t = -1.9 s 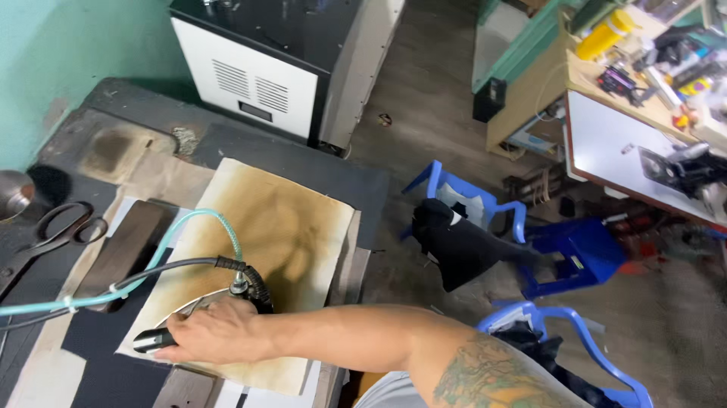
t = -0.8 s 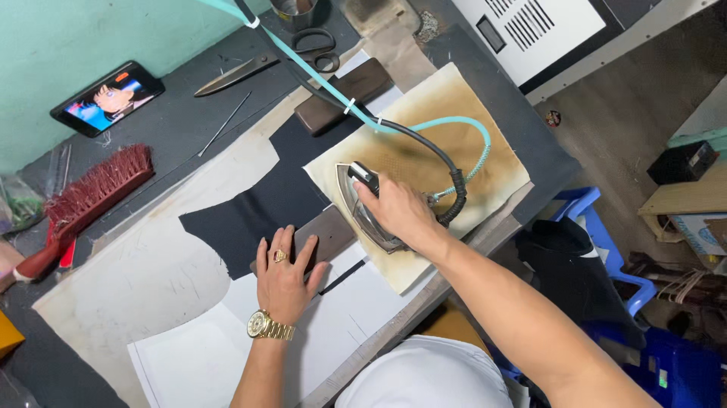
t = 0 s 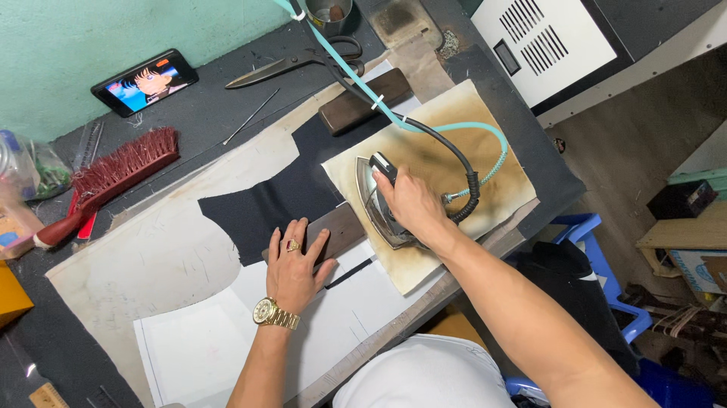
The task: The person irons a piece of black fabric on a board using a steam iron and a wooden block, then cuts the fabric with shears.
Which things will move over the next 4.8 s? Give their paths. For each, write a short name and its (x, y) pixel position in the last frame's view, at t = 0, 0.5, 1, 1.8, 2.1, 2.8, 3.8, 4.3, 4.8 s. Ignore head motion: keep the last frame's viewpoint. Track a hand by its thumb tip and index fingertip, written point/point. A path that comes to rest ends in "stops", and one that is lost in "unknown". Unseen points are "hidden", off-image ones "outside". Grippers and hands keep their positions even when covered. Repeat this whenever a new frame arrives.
steam iron: (398, 204) (397, 204) (399, 200) (405, 199) (407, 195) (411, 185) (420, 185) (420, 193) (422, 195)
dark wooden block: (321, 236) (307, 243) (335, 229) (337, 227) (338, 228) (346, 221) stops
left hand: (334, 259)/(326, 232) (322, 261)/(313, 238) (347, 250)/(343, 225) (349, 248)/(347, 223) (348, 248)/(346, 223) (356, 242)/(355, 216) (359, 239)/(360, 219) (341, 243)/(340, 227) (347, 247)/(346, 223)
right hand: (375, 174)/(397, 188) (376, 173)/(396, 187) (381, 166)/(402, 179) (387, 168)/(408, 182) (386, 164)/(407, 177) (392, 149)/(410, 166) (398, 155)/(415, 169) (402, 165)/(417, 178) (401, 169)/(418, 182)

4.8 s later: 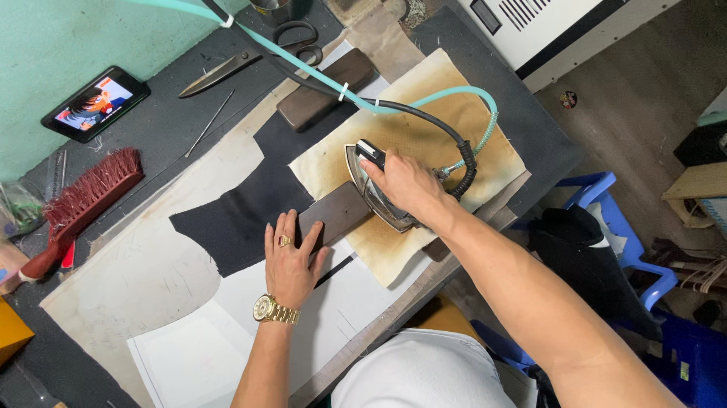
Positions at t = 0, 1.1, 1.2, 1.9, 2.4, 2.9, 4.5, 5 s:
steam iron: (392, 187) (406, 167) (405, 164) (411, 167) (410, 164) (408, 162) (415, 152) (421, 149)
dark wooden block: (325, 218) (340, 205) (343, 203) (340, 204) (340, 205) (338, 204) hidden hidden
left hand: (325, 248)/(320, 223) (330, 229)/(323, 209) (334, 229)/(327, 210) (333, 228)/(323, 211) (330, 232)/(320, 215) (332, 235)/(321, 217) unknown
right hand: (364, 163)/(388, 172) (379, 137)/(406, 145) (376, 134)/(402, 144) (382, 142)/(401, 148) (381, 135)/(397, 142) (380, 134)/(393, 141) (388, 124)/(402, 133) (394, 121)/(408, 133)

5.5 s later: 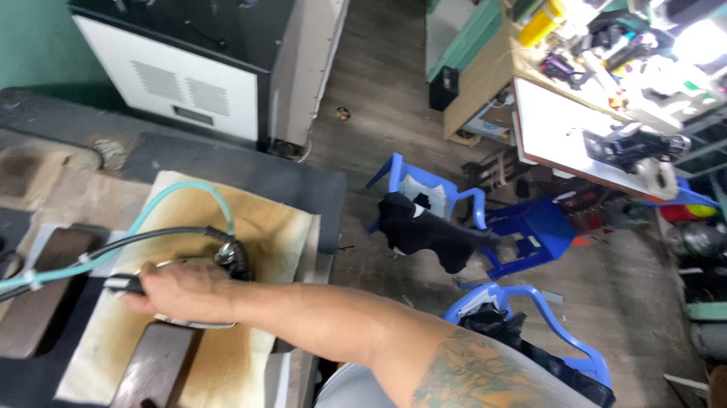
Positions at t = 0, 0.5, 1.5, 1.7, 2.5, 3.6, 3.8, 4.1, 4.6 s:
steam iron: (184, 292) (184, 294) (185, 274) (189, 272) (189, 271) (190, 266) stops
dark wooden block: (154, 369) (140, 380) (152, 350) (151, 355) (154, 359) (157, 342) (153, 343) (151, 349) (162, 336)
left hand: (179, 383)/(165, 365) outside (179, 372)/(153, 360) (166, 378)/(145, 373) (163, 388)/(137, 379) (178, 377)/(149, 364) (177, 378)/(147, 364) (166, 389)/(139, 378) (183, 369)/(158, 355)
right hand: (123, 302)/(164, 284) (122, 305)/(163, 281) (129, 271)/(167, 258) (128, 270)/(166, 262) (130, 274)/(165, 258) (129, 259)/(167, 249) (132, 262)/(171, 249) (131, 255)/(170, 243) (135, 261)/(174, 248)

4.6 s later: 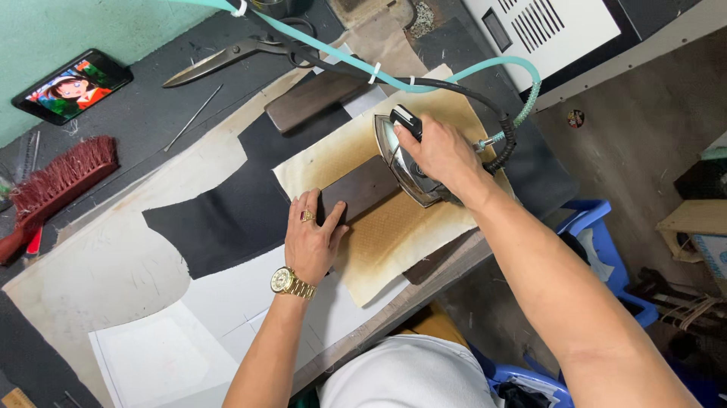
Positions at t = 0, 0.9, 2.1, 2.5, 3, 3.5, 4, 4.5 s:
steam iron: (426, 161) (434, 156) (443, 144) (439, 148) stops
dark wooden block: (352, 193) (363, 186) (363, 185) (363, 185) (363, 185) (363, 185) (363, 185) (370, 186)
dark wooden block: (434, 261) (434, 261) (434, 261) (434, 261) (434, 261) (401, 328) (287, 245) (324, 232)
left hand: (345, 226)/(341, 203) (351, 218)/(352, 194) (429, 286)/(433, 258) (435, 315)/(420, 304) (413, 315)/(431, 300) (395, 358)/(407, 327) (301, 263)/(304, 231) (344, 232)/(350, 206)
right hand: (399, 127)/(419, 138) (410, 122)/(429, 133) (414, 110)/(438, 120) (413, 110)/(438, 118) (411, 110)/(436, 107) (412, 110)/(438, 118) (415, 112)/(436, 119) (418, 114)/(437, 114)

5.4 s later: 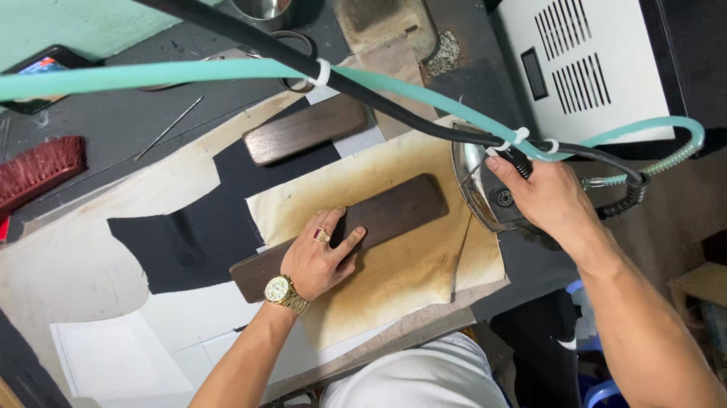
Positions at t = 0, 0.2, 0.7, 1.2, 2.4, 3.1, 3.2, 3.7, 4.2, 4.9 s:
steam iron: (513, 193) (505, 163) (419, 38) (423, 37) (301, 188) (260, 203) (259, 200) (252, 184) (241, 170) (214, 142)
dark wooden block: (392, 212) (393, 230) stops
dark wooden block: (307, 129) (307, 129) (273, 139) (254, 150) (147, 324) (164, 368) (166, 368) (167, 366) (169, 366) (239, 240)
scorched beige pressing cloth: (381, 232) (381, 232) (381, 232) (393, 256) stops
left hand: (353, 251)/(362, 229) (319, 197)/(322, 179) (271, 170)/(267, 137) (305, 247)/(307, 242) (173, 335)/(137, 339) (183, 375)/(163, 380) (183, 375)/(162, 380) (183, 374)/(164, 379) (185, 374)/(163, 380) (241, 269)/(221, 247)
right hand: (494, 158)/(514, 181) (483, 139)/(500, 133) outside/(409, 0) (423, 180)/(410, 175) (278, 229)/(298, 189) (229, 239)/(245, 200) (225, 235)/(244, 199) (208, 212)/(235, 177) (195, 194)/(227, 158) (155, 159)/(191, 131)

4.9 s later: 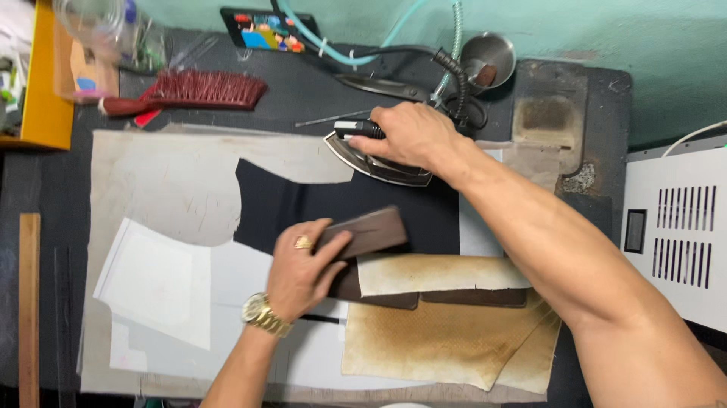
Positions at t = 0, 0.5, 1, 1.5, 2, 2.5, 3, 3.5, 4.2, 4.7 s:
steam iron: (392, 150) (542, 202) (551, 217) (466, 211) (454, 205) (492, 185) (519, 198) (620, 230) (549, 227) (428, 226)
dark wooden block: (356, 236) (365, 149) (342, 155) (349, 147) (348, 155) (353, 149) (407, 208) (455, 166) (382, 175) (325, 169)
large tailor's shears: (415, 93) (415, 93) (415, 93) (415, 93) (403, 110) (352, 87) stops
left hand: (345, 261)/(348, 234) (359, 172)/(362, 147) (423, 135)/(444, 109) (383, 138)/(391, 121) (376, 94)/(375, 90) (363, 158)/(347, 129) (396, 225)/(416, 194) (450, 182)/(468, 156) (379, 195)/(390, 171) (332, 192)/(327, 165)
right hand: (354, 141)/(381, 133) (544, 201)/(564, 174) (544, 230)/(564, 200) (445, 238)/(459, 209) (430, 221)/(455, 210) (469, 162)/(493, 173) (511, 169)/(529, 185) (627, 204)/(640, 221) (558, 238)/(540, 227) (399, 255)/(411, 229)

